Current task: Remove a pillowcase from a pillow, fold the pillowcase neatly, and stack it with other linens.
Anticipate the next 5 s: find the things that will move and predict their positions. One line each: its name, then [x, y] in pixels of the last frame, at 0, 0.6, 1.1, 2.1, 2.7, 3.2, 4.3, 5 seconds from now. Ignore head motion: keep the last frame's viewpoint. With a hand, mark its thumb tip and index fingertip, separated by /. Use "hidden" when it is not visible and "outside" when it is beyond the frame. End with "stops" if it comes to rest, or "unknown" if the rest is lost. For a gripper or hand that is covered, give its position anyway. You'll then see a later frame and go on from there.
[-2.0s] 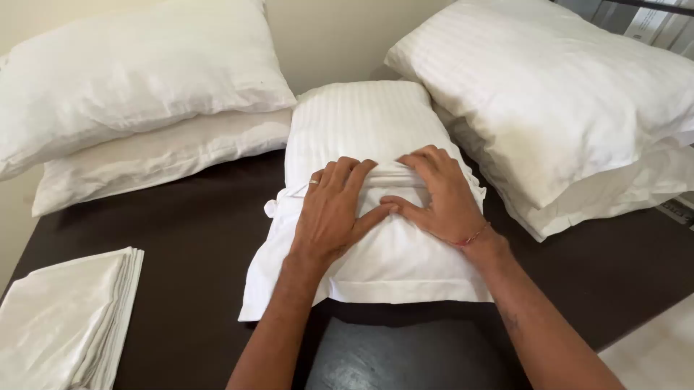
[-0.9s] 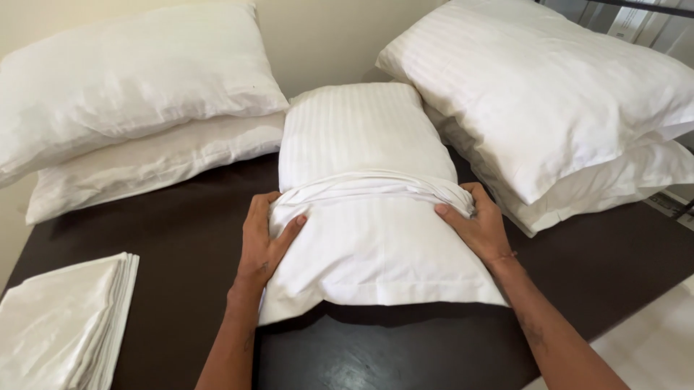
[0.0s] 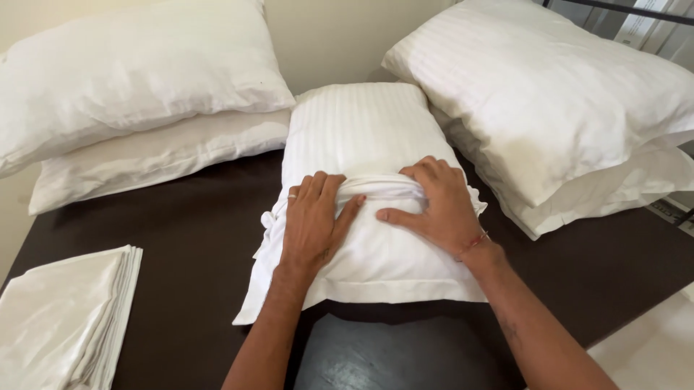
white pillowcase: [371, 245] [378, 246] [376, 248] [385, 245] [379, 225] [377, 227] [376, 237] [385, 257]
left hand: [363, 199]/[343, 183] [313, 236]/[291, 203] [297, 266]/[279, 213] [286, 283]/[276, 221] [297, 233]/[287, 218] [309, 235]/[283, 238] [304, 243]/[285, 245] [383, 278]/[361, 229]
right hand: [378, 220]/[403, 179] [446, 218]/[462, 194] [454, 265]/[459, 201] [499, 298]/[475, 203] [461, 232]/[458, 200] [453, 236]/[456, 210] [440, 245]/[464, 224] [447, 264]/[460, 224]

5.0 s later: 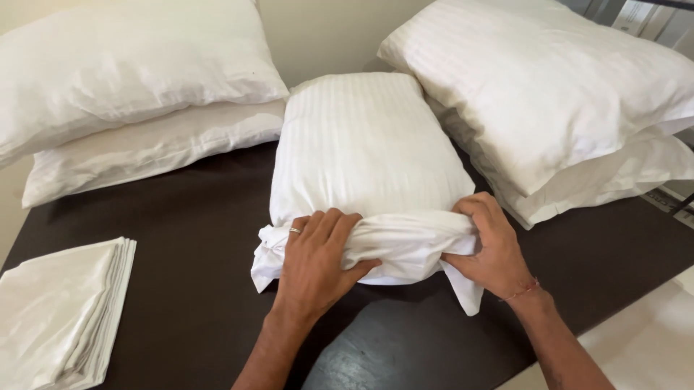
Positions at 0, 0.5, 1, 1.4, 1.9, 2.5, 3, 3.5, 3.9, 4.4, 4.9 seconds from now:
white striped pillow: [367, 163] [367, 163] [367, 163] [367, 163] [367, 163] [362, 168] [359, 174] [349, 183] [342, 184] [342, 184] [348, 176]
white pillowcase: [380, 245] [380, 257] [375, 278] [375, 275] [369, 269] [371, 253] [365, 262] [325, 271] [298, 254] [285, 273] [202, 262]
left hand: [377, 265]/[355, 217] [351, 286]/[336, 236] [324, 290]/[334, 268] [309, 292]/[309, 260] [295, 283]/[275, 243] [300, 258]/[275, 235] [305, 279]/[272, 217] [294, 277]/[237, 214] [296, 288]/[229, 214] [272, 283]/[201, 220] [177, 272]/[123, 239]
right hand: [441, 251]/[453, 211] [447, 279]/[445, 221] [453, 264]/[458, 252] [459, 277]/[455, 248] [453, 265]/[461, 233] [448, 243]/[465, 232] [419, 294]/[439, 270] [334, 322]/[337, 298] [287, 310]/[292, 289] [334, 286]/[348, 266] [382, 227]/[378, 239]

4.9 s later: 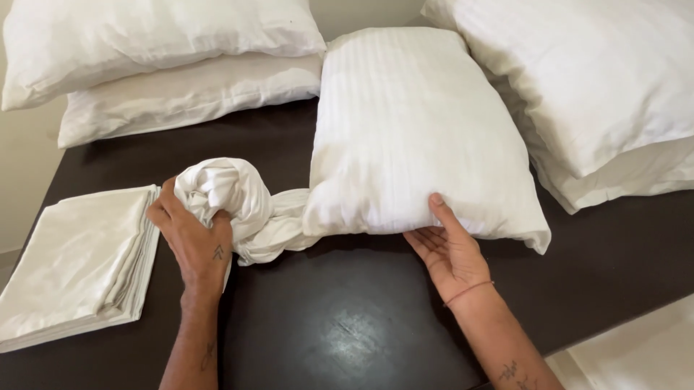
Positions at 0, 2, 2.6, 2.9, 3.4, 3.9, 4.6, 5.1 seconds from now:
white striped pillow: [418, 139] [443, 23] outside outside outside outside outside outside
white pillowcase: [241, 211] [88, 17] stops
left hand: [219, 218]/[170, 178] outside outside outside outside outside outside [160, 33]/[144, 38]

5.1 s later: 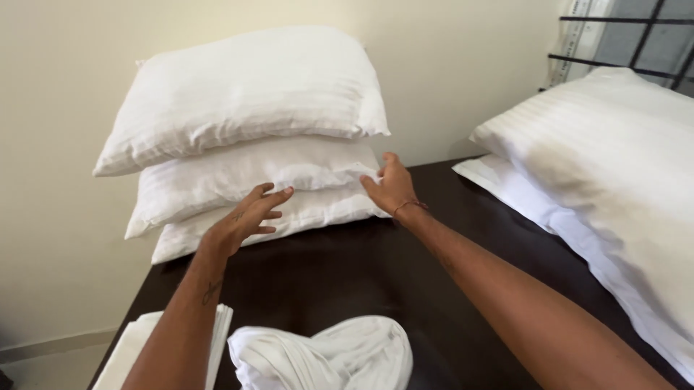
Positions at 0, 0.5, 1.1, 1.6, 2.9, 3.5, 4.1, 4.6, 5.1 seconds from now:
white pillowcase: [323, 358] [323, 358] [362, 326] [388, 289] [397, 285] [384, 298] [378, 297] [384, 324] [381, 329]
left hand: [287, 189]/[266, 186] [325, 292]/[308, 287] [340, 295]/[328, 280] [349, 265]/[336, 268] [343, 290]/[323, 274] [308, 308]/[278, 293] [266, 313]/[252, 303] [271, 343]/[246, 334] [300, 259]/[284, 267]
right hand: [362, 178]/[386, 155] [330, 290]/[344, 282] [411, 303]/[409, 287] [406, 302]/[404, 294] [449, 259]/[424, 263] [457, 335]/[468, 306] [511, 301]/[509, 283] [538, 332]/[518, 313] [420, 248]/[441, 240]

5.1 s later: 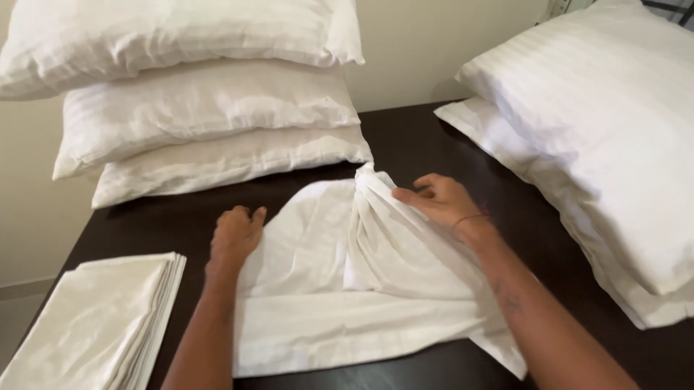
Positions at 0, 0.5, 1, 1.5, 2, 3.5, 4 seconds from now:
white pillowcase: [352, 282] [351, 282] [352, 268] [362, 270] [357, 264] [338, 234] [335, 242]
left hand: [264, 210]/[246, 218] [312, 213]/[299, 213] [234, 202]/[224, 201] [281, 207]/[269, 207] [259, 193]/[256, 191] [290, 203]/[261, 178] [308, 233]/[306, 229]
right hand: [396, 198]/[418, 189] [381, 209]/[375, 210] [464, 190]/[450, 183] [438, 205]/[435, 196] [479, 187]/[459, 183] [454, 190]/[459, 193] [470, 252]/[495, 245]

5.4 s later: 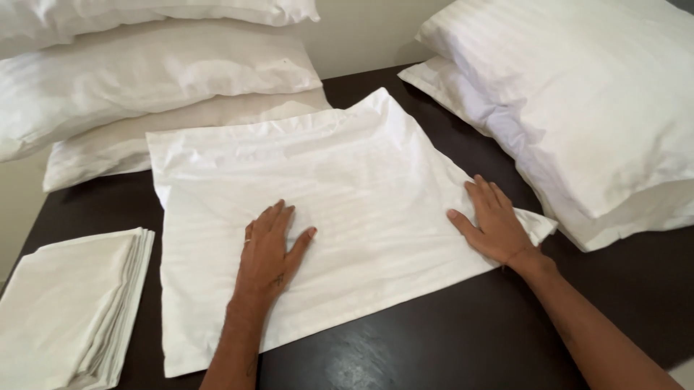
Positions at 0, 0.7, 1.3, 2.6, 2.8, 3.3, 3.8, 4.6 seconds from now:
white pillowcase: [325, 217] [333, 224] [335, 230] [340, 219] [339, 217] [331, 213] [334, 209] [340, 210]
left hand: [308, 232]/[284, 208] [210, 235]/[190, 232] [211, 241]/[174, 221] [270, 222]/[241, 209] [269, 224]/[240, 210] [268, 226]/[239, 213] stops
right hand: [452, 216]/[471, 184] [473, 206]/[498, 182] [487, 157]/[470, 181] [459, 130]/[470, 146] [443, 137]/[463, 146] [421, 143]/[431, 128] [431, 98]/[421, 115] [465, 93]/[451, 85]

